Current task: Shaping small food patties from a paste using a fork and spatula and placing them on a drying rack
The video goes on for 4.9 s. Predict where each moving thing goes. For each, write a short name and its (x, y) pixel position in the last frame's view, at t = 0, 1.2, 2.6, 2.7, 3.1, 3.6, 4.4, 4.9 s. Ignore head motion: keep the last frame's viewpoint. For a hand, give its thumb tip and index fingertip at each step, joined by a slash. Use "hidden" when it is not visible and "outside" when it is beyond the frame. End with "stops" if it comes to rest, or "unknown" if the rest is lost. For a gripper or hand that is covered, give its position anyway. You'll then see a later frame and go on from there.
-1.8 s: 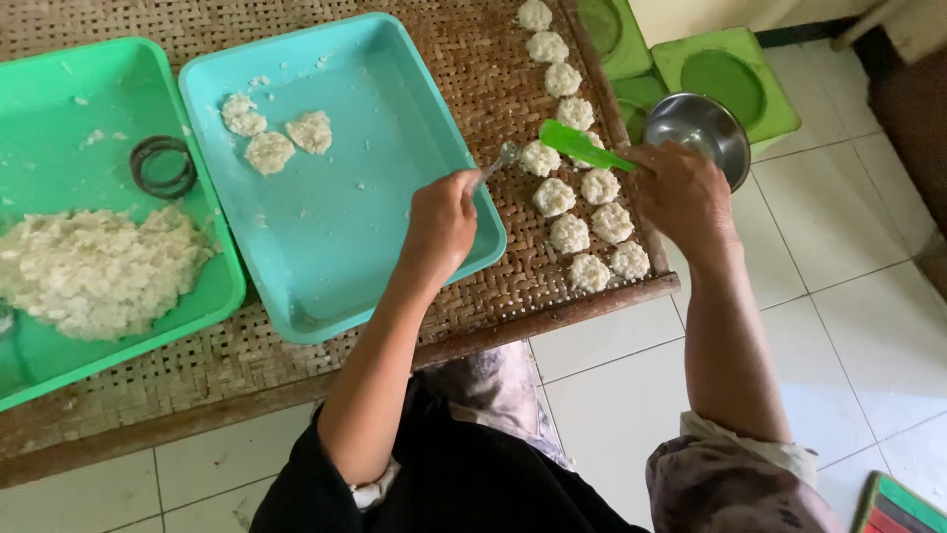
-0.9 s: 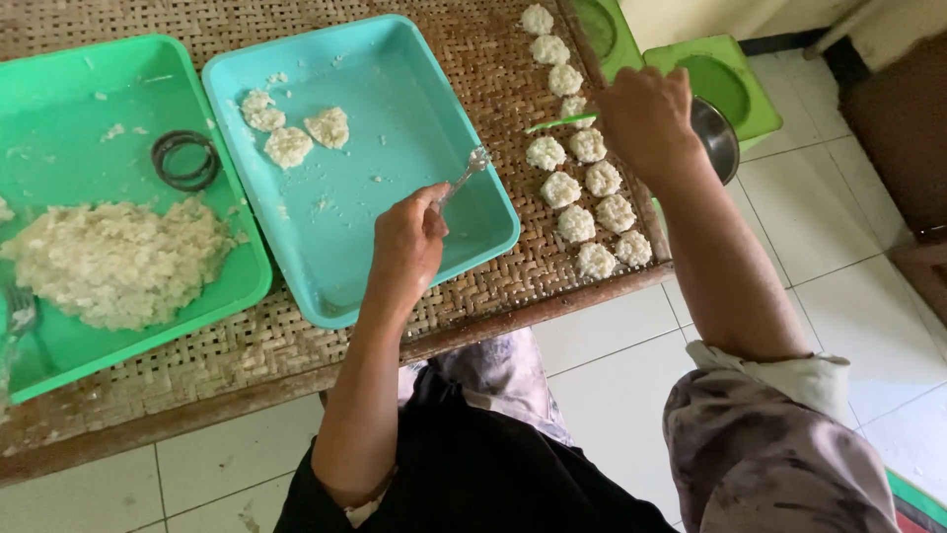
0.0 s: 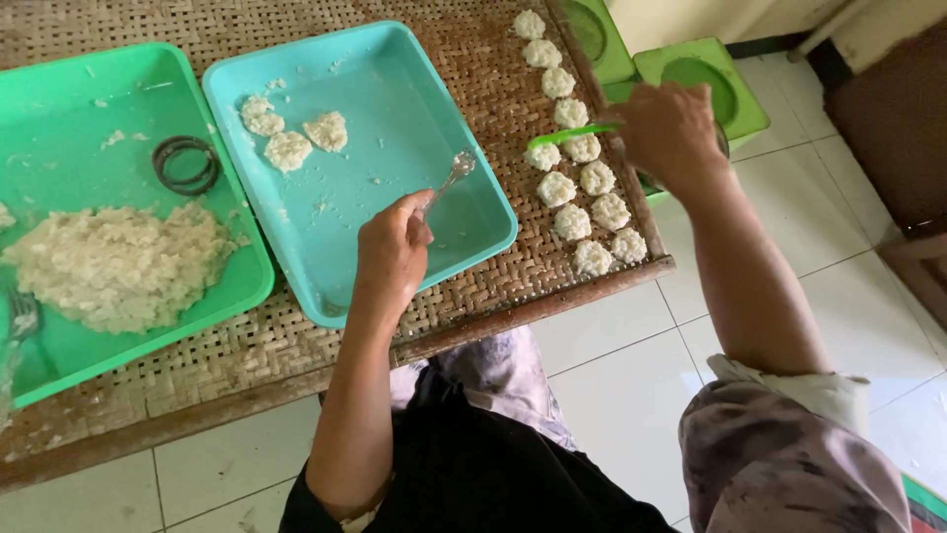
metal fork: (450, 179) (240, 201) (226, 204) (231, 202) (235, 200) (239, 157) (275, 111) (238, 83)
green plastic spatula: (570, 135) (393, 120) (317, 104) (314, 109) (365, 120) (336, 146) (318, 122) (314, 90)
small white patty: (326, 132) (326, 132) (326, 132) (326, 132) (298, 127) (282, 121) (288, 97) (277, 66)
left hand: (426, 227)/(427, 193) (231, 255)/(237, 224) (223, 268)/(216, 235) (229, 269)/(221, 234) (220, 261)/(225, 226) (232, 206)/(234, 175) (274, 151)/(272, 136) (230, 127)/(233, 104)
right hand: (624, 125)/(606, 118) (434, 122)/(427, 109) (354, 47)/(336, 59) (352, 56)/(331, 65) (407, 101)/(413, 97) (392, 148)/(392, 151) (361, 137)/(359, 132) (354, 116)/(335, 85)

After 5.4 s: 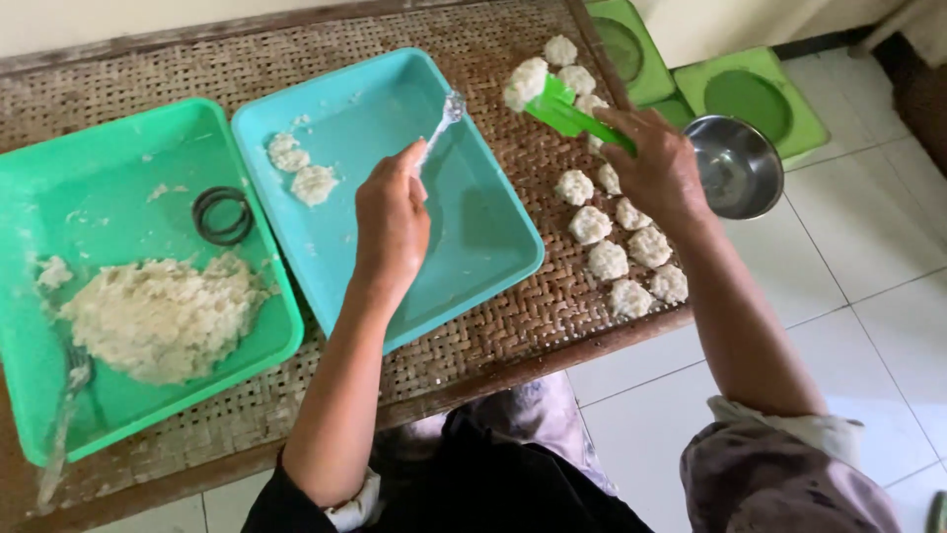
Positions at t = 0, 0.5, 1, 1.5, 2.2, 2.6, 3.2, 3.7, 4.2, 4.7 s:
metal fork: (440, 129) (560, 164) (556, 162) (534, 150) (535, 168) (536, 169) (527, 163) (517, 156) (514, 159) (513, 164)
green plastic spatula: (568, 114) (586, 164) (598, 162) (606, 128) (598, 149) (593, 158) (609, 139) (595, 142) (570, 130) (584, 147)
small white patty: (525, 83) (569, 146) (573, 143) (571, 144) (568, 145) (568, 148) (563, 148) (571, 152) stops
left hand: (410, 178)/(425, 144) (533, 193)/(556, 168) (524, 190)/(543, 168) (504, 187)/(521, 160) (503, 198)/(518, 178) (506, 193)/(519, 178) (501, 190)/(514, 174) (493, 198)/(504, 170) (488, 198)/(496, 171) (485, 199)/(497, 177)
right hand: (602, 150)/(597, 112) (608, 180)/(606, 167) (630, 176)/(626, 172) (646, 162)/(639, 137) (644, 173)/(627, 155) (643, 177)/(626, 163) (659, 162)/(637, 147) (649, 153)/(627, 138) (623, 122)/(598, 127) (628, 148)/(643, 150)

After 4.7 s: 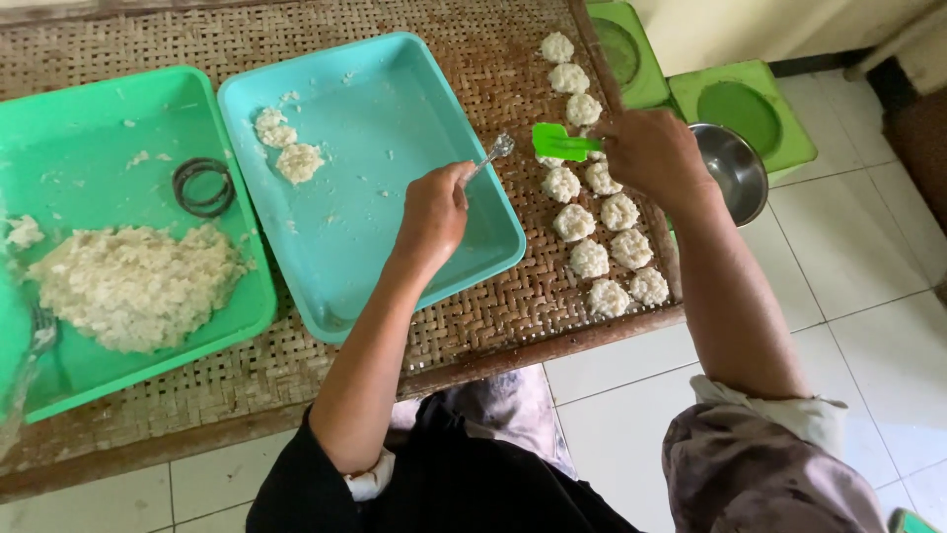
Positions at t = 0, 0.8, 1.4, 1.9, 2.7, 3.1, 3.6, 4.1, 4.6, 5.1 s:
metal fork: (490, 157) (491, 161) (486, 164) (484, 166) (479, 167) (480, 166) (446, 169) (427, 178) (240, 184) (202, 189)
green plastic spatula: (564, 144) (581, 149) (579, 150) (581, 146) (582, 137) (594, 145) (611, 140) (604, 145) (470, 175) (382, 144)
left hand: (460, 191)/(474, 169) (459, 191)/(474, 174) (459, 199)/(471, 177) (455, 195)/(466, 176) (451, 197)/(463, 179) (452, 195)/(463, 178) (422, 207)/(433, 182) (398, 221)/(411, 191) (226, 237)/(225, 203) (193, 244)/(187, 213)
right hand: (607, 147)/(622, 150) (637, 142)/(625, 140) (631, 156)/(631, 155) (636, 156)/(616, 151) (632, 149)/(616, 141) (639, 162)/(633, 154) (658, 163)/(643, 154) (663, 165)/(642, 152) (544, 171)/(522, 159) (417, 132)/(417, 119)

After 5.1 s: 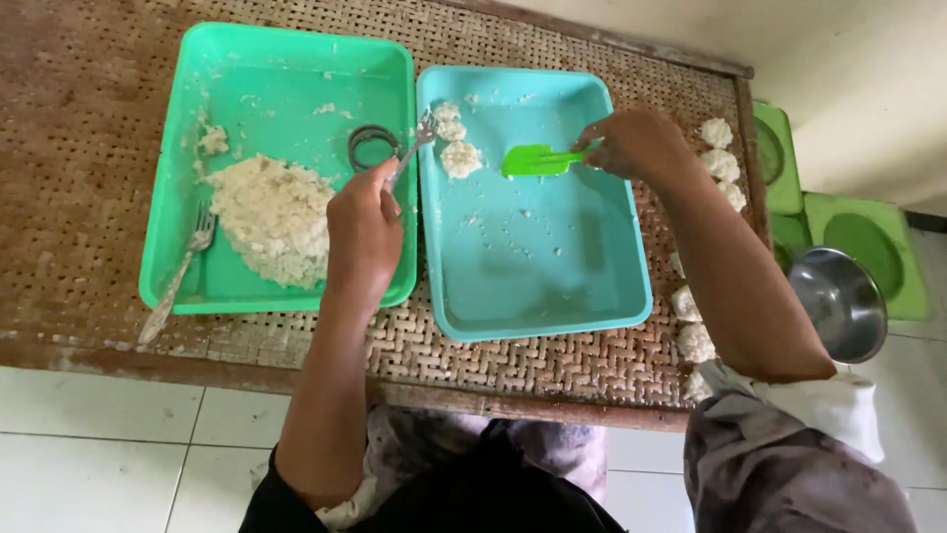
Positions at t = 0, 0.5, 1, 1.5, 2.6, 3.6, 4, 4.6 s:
metal fork: (413, 150) (398, 136) (392, 147) (500, 126) (681, 175) (685, 172) (654, 180) (652, 174)
green plastic spatula: (543, 160) (483, 154) (484, 155) (657, 122) (700, 184) (750, 174) (730, 171) (713, 189)
small white patty: (460, 158) (444, 161) (442, 152) (618, 92) (694, 163) stops
left hand: (385, 194)/(390, 165) (368, 191)/(375, 154) (361, 193)/(376, 164) (455, 176)/(481, 142) (644, 189)/(663, 177) (656, 184)/(672, 178) (624, 189)/(636, 185) (621, 184)/(632, 184)
right hand: (583, 160)/(583, 148) (527, 136)/(506, 133) (516, 159)/(501, 145) (691, 155)/(680, 126) (721, 208)/(719, 207) (780, 207)/(771, 184) (766, 202)/(758, 186) (771, 207)/(749, 191)

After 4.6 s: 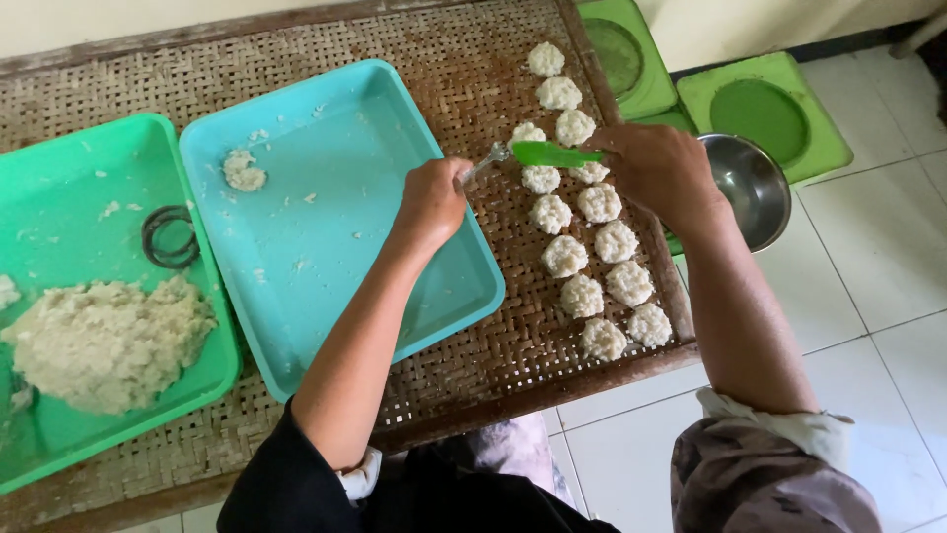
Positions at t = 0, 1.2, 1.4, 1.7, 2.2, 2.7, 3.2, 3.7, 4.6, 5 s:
metal fork: (485, 163) (480, 159) (485, 160) (488, 160) (491, 154) (493, 151) (483, 148) (470, 151) (444, 154) (422, 164)
green plastic spatula: (553, 154) (567, 158) (565, 137) (564, 135) (552, 135) (563, 122) (564, 141) (543, 141) (567, 123) (551, 129)
left hand: (456, 186)/(472, 179) (452, 182)/(466, 168) (456, 182)/(471, 168) (460, 182)/(474, 168) (465, 178)/(477, 165) (468, 177)/(480, 163) (455, 178)/(472, 161) (443, 179)/(458, 162) (415, 188)/(430, 168) (396, 199)/(408, 176)
right hand: (615, 154)/(592, 143) (626, 162)/(601, 151) (626, 145)/(604, 134) (629, 146)/(606, 132) (605, 144)/(589, 137) (622, 131)/(595, 122) (622, 151)/(604, 139) (596, 151)/(598, 145) (623, 122)/(613, 120) (610, 134)/(613, 129)

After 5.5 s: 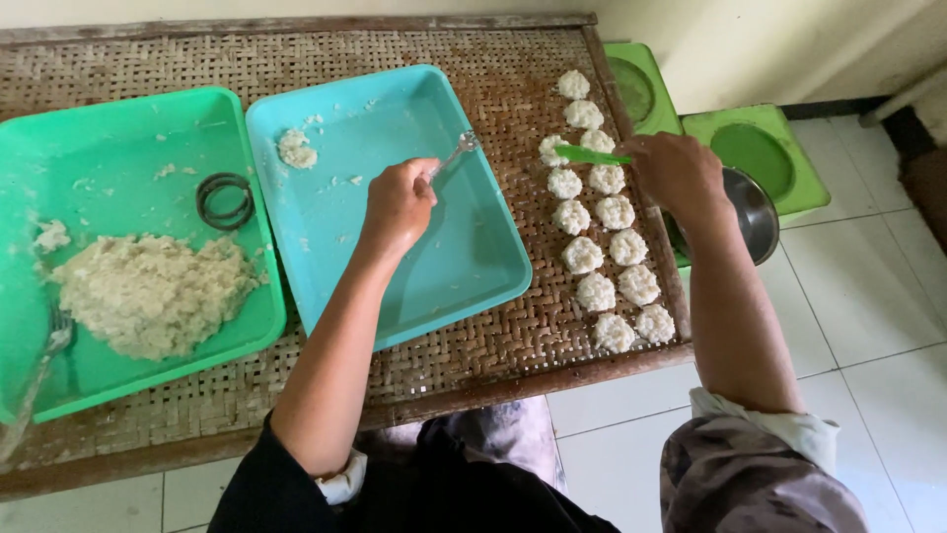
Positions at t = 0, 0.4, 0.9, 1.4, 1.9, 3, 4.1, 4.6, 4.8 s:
metal fork: (454, 155) (354, 145) (234, 171) (290, 261) (320, 269) (300, 278) (309, 278) (274, 292) (258, 314)
green plastic spatula: (589, 155) (591, 139) (442, 203) (402, 115) (365, 116) (295, 134) (362, 101) (418, 187) (446, 237)
left hand: (427, 191)/(438, 170) (326, 189)/(339, 166) (215, 224)/(231, 196) (285, 340)/(282, 298) (310, 346)/(310, 310) (298, 358)/(293, 319) (300, 360)/(304, 321) (276, 368)/(276, 329) (270, 387)/(256, 351)
right hand: (638, 162)/(627, 157) (645, 152)/(627, 145) (488, 194)/(473, 190) (454, 125)/(429, 110) (420, 123)/(392, 110) (313, 76)/(306, 94) (394, 72)/(393, 82) (452, 151)/(451, 159) (478, 242)/(474, 218)

